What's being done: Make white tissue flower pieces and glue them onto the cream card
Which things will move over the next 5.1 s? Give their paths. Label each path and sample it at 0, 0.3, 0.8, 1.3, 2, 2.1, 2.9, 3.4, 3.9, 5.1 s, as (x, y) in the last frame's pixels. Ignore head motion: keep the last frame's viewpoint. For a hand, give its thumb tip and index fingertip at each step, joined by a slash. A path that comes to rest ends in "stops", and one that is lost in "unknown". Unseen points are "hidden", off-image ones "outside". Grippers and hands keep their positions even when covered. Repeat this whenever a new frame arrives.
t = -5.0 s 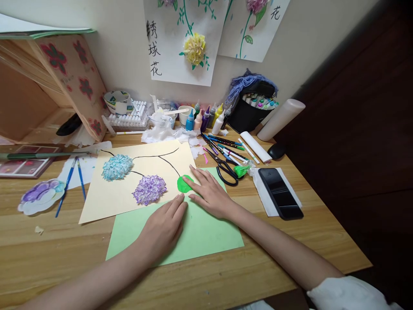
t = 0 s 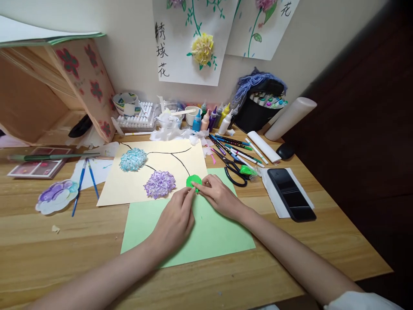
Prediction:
left hand: (189, 209)/(198, 190) (191, 209)/(197, 190) (191, 210)/(196, 192) (197, 207)/(197, 189) (198, 210)/(198, 188) (199, 210)/(198, 187) (200, 210)/(200, 185) (200, 210)/(200, 187) (200, 209)/(196, 184) (224, 186)/(227, 170)
right hand: (202, 192)/(190, 185) (205, 197)/(194, 190) (203, 197)/(193, 188) (204, 196)/(195, 190) (204, 194)/(197, 185) (204, 194)/(197, 184) (202, 193)/(200, 176) (201, 194)/(195, 176) (199, 195)/(193, 180) (273, 164)/(268, 166)

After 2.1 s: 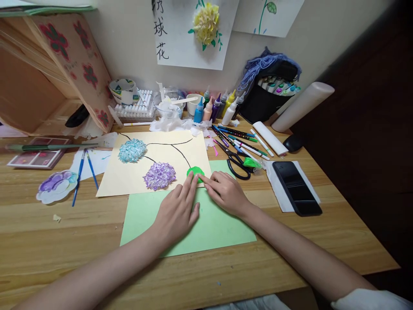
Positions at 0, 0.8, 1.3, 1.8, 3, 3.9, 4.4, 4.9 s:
green clay in clear plastic wrapper: (252, 163) (252, 163) (252, 163) (252, 163) (252, 163) (261, 160) (264, 162) (259, 171)
left hand: (199, 202)/(198, 178) (200, 202)/(200, 177) (200, 202)/(200, 179) (200, 201)/(196, 176) (225, 178)/(229, 162) (259, 161)/(255, 162) (265, 167)/(259, 166) (261, 176)/(269, 169)
right hand: (205, 186)/(197, 176) (202, 185)/(200, 168) (201, 186)/(196, 168) (200, 187)/(193, 172) (279, 156)/(274, 158) (268, 161)/(263, 154) (272, 162)/(268, 155) (268, 172)/(264, 165)

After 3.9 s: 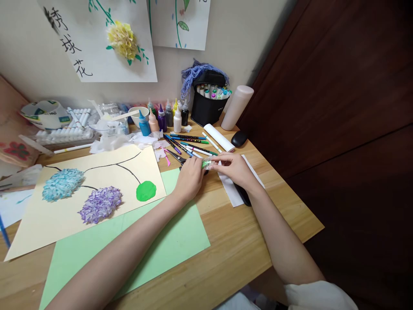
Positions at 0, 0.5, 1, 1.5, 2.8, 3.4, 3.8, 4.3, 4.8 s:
green clay in clear plastic wrapper: (206, 164) (208, 167) (204, 176) (207, 175) (193, 163) stops
small piece of green clay: hidden hidden hidden (216, 175) (145, 194) stops
left hand: (205, 166)/(204, 167) (210, 171)/(207, 171) (207, 181)/(214, 172) (211, 180)/(209, 179) (153, 226)/(151, 202) stops
right hand: (209, 165)/(207, 159) (211, 166)/(208, 160) (208, 177)/(204, 171) (212, 178)/(215, 171) (150, 191)/(145, 189) (154, 201)/(146, 191) (152, 203)/(145, 192) (162, 185)/(163, 181) (162, 191)/(164, 188)

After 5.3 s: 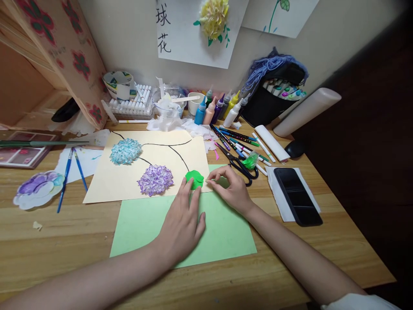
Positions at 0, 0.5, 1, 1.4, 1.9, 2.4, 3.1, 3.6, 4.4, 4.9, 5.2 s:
left hand: (201, 211)/(201, 188) (204, 208)/(201, 180) (204, 205)/(198, 177) (202, 203)/(199, 178) (201, 203)/(195, 176) (197, 204)/(192, 182) (196, 204)/(192, 183) (202, 207)/(196, 180) (199, 205)/(192, 180) stops
right hand: (210, 180)/(217, 182) (207, 184)/(202, 185) (208, 187)/(198, 183) (210, 183)/(199, 177) (206, 186)/(194, 177) (200, 191)/(192, 177) (202, 192)/(193, 181) (205, 188)/(196, 178) (199, 192)/(193, 175) (196, 195)/(189, 176) (196, 190)/(189, 172)

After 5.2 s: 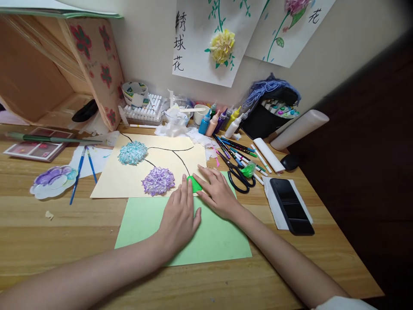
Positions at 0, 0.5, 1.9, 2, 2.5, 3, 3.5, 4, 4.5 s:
left hand: (199, 206)/(193, 182) (198, 207)/(196, 186) (189, 212)/(193, 192) (188, 211)/(193, 192) (187, 210)/(191, 201) (192, 206)/(194, 186) (200, 205)/(200, 184) (202, 206)/(203, 185) (209, 202)/(209, 179)
right hand: (198, 192)/(193, 175) (198, 193)/(191, 177) (195, 199)/(186, 181) (194, 199)/(185, 182) (195, 202)/(185, 187) (200, 196)/(191, 182) (217, 184)/(206, 173) (263, 162)/(256, 151) (252, 167)/(242, 162)

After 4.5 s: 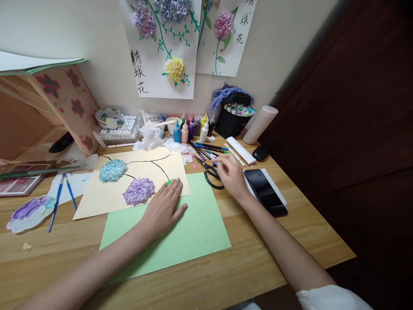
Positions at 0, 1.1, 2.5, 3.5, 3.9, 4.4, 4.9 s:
left hand: (186, 205)/(185, 183) (172, 217)/(175, 195) unknown
right hand: (217, 165)/(209, 162) (182, 201)/(177, 189) (176, 207)/(170, 187) (180, 194)/(174, 182) (174, 199)/(167, 184) stops

